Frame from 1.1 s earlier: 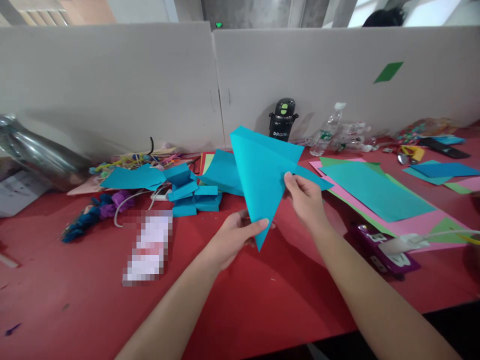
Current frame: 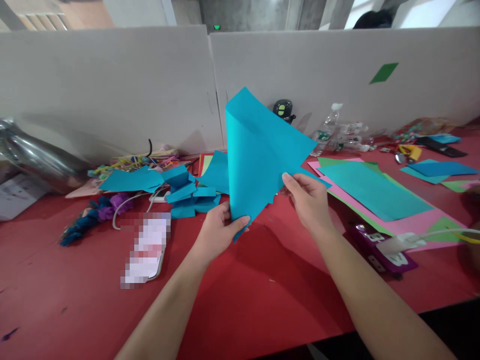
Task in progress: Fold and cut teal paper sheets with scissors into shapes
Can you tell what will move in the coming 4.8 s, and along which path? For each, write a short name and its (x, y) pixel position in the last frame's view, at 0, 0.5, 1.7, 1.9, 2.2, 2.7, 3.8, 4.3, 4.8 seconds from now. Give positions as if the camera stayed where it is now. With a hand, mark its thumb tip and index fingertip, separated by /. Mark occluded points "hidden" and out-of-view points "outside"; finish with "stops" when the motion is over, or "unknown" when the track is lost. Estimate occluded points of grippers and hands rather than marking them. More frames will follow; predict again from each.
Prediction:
folded teal paper sheet: (262, 154) (263, 152) (264, 158) (265, 158) (268, 161) (272, 164) (272, 169) (272, 159) (268, 172)
left hand: (253, 216)/(250, 206) (250, 215)/(246, 203) (246, 215)/(243, 205) (246, 216)/(243, 214) (244, 215)/(240, 220) (244, 218)/(242, 217) (245, 224)/(242, 220) (241, 219)/(239, 220) (239, 220)/(238, 221)
right hand: (285, 175)/(284, 191) (284, 176)/(281, 189) (286, 175)/(281, 186) (286, 174)/(283, 185) (290, 172)/(287, 182) (292, 171)/(289, 180) (295, 172)/(291, 180) (289, 175)/(290, 184) (284, 178)/(284, 188)

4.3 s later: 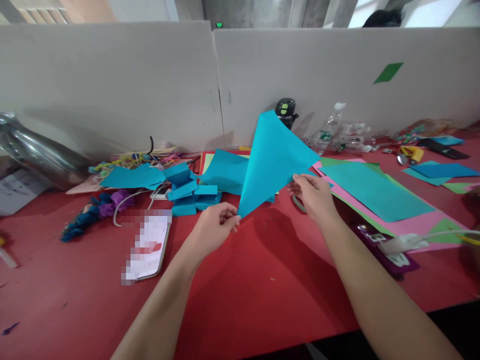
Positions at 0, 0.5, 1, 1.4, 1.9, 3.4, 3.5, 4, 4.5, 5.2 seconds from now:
folded teal paper sheet: (274, 158) (269, 171) (269, 161) (258, 165) (252, 170) (273, 160) (269, 163) (247, 174) (253, 172) (254, 173)
left hand: (242, 217)/(240, 219) (239, 218)/(239, 220) (243, 223)/(239, 227) (261, 223)/(255, 204) (251, 209)/(246, 197) (258, 228)/(253, 238) (260, 231)/(256, 236) (249, 208)/(246, 200) (248, 208)/(249, 207) (247, 210)/(247, 206)
right hand: (291, 174)/(291, 183) (286, 177)/(286, 187) (289, 174)/(287, 186) (281, 179)/(281, 192) (276, 181)/(276, 194) (294, 172)/(292, 183) (291, 174)/(289, 186) (272, 184)/(273, 198) (278, 180)/(279, 194) (278, 181)/(278, 193)

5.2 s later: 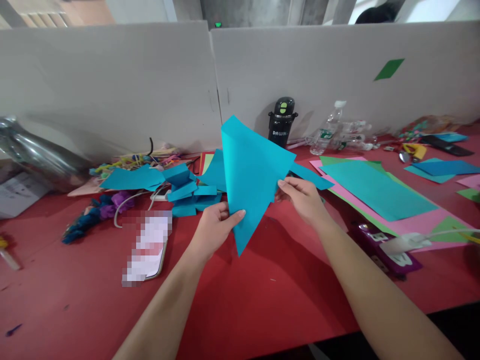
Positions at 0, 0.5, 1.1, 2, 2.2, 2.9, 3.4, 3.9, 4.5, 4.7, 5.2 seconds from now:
folded teal paper sheet: (253, 173) (249, 189) (252, 181) (262, 163) (261, 156) (266, 164) (254, 174) (253, 179) (251, 181) (252, 187) (248, 192)
left hand: (247, 210)/(247, 206) (239, 204)/(241, 203) (243, 208)/(243, 212) (238, 204)/(233, 217) (242, 209)/(239, 211) (243, 207)/(239, 220) (245, 208)/(246, 211) (244, 208)/(246, 206) (239, 202)/(237, 210) (237, 202)/(239, 202) (235, 199)/(236, 195)
right hand: (277, 181)/(277, 193) (272, 185)/(273, 198) (277, 182)/(279, 196) (283, 176)/(283, 191) (285, 175)/(284, 190) (287, 174)/(287, 188) (280, 180)/(283, 194) (278, 181)/(283, 195) (277, 184)/(281, 197) (277, 184)/(282, 198) (275, 188)/(281, 201)

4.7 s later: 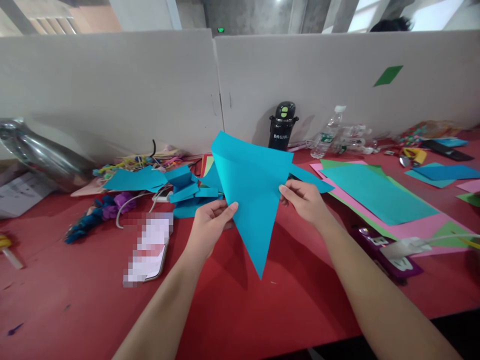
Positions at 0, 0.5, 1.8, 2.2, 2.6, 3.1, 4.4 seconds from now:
folded teal paper sheet: (253, 189) (250, 194) (248, 188) (246, 192) (245, 193) (244, 197) (238, 202)
left hand: (238, 204)/(240, 204) (236, 201)/(238, 197) (223, 195)/(224, 204) (224, 196)/(226, 194) (217, 192)/(218, 198) (205, 187)/(210, 196) (192, 185)/(190, 191)
right hand: (278, 186)/(283, 200) (276, 191)/(282, 204) (275, 192)/(281, 206) (274, 194)/(279, 208) (273, 196)/(279, 208) (272, 197)/(278, 210) (270, 203)/(276, 215)

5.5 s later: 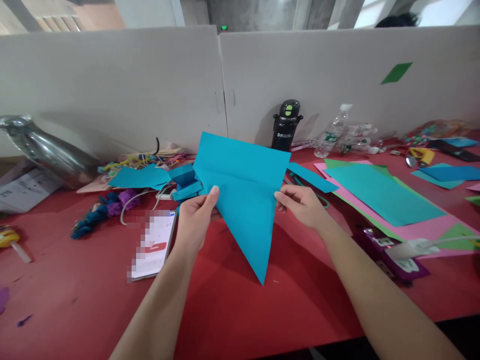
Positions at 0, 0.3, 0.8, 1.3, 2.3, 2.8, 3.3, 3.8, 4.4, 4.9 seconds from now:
folded teal paper sheet: (245, 191) (245, 182) (257, 172) (267, 164) (281, 153) (282, 154) (255, 184) (252, 191) (245, 189) (246, 204)
left hand: (219, 189)/(220, 207) (224, 192)/(226, 206) (241, 201)/(238, 217) (248, 206)/(241, 222) (250, 214)/(247, 219) (255, 222)/(247, 231) (244, 203)/(238, 217) (232, 196)/(232, 206) (224, 192)/(221, 205) (211, 189)/(206, 192)
right hand: (274, 194)/(281, 208) (276, 189)/(281, 204) (282, 184)/(286, 198) (291, 177)/(291, 192) (299, 173)/(297, 185) (301, 172)/(299, 184) (282, 186)/(285, 199) (277, 192)/(281, 205) (274, 194)/(280, 208) (274, 200)/(282, 212)

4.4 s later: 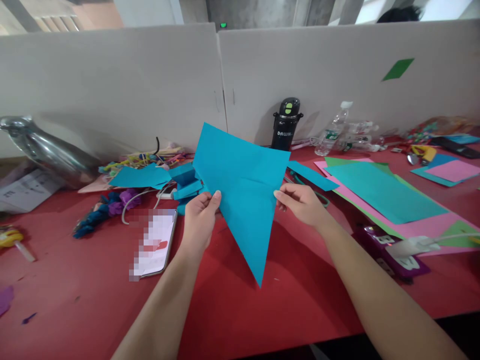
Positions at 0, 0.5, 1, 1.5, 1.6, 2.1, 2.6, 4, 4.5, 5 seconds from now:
folded teal paper sheet: (245, 188) (246, 203) (243, 201) (241, 198) (239, 196) (238, 193) (240, 187) (227, 173) (221, 169) (222, 171)
left hand: (224, 191)/(221, 203) (211, 188)/(206, 191) (208, 186)/(204, 189) (229, 195)/(223, 184) (227, 194)/(221, 183) (224, 194)/(219, 182) (239, 201)/(234, 187) (245, 204)/(236, 193) (241, 202)/(230, 188) (240, 201)/(230, 185)
right hand: (274, 193)/(280, 206) (274, 198)/(282, 210) (274, 197)/(279, 210) (274, 192)/(276, 204) (272, 193)/(275, 205) (271, 193)/(275, 205) (273, 189)/(274, 200) (258, 203)/(270, 217) (257, 204)/(264, 220) (258, 203)/(264, 219)

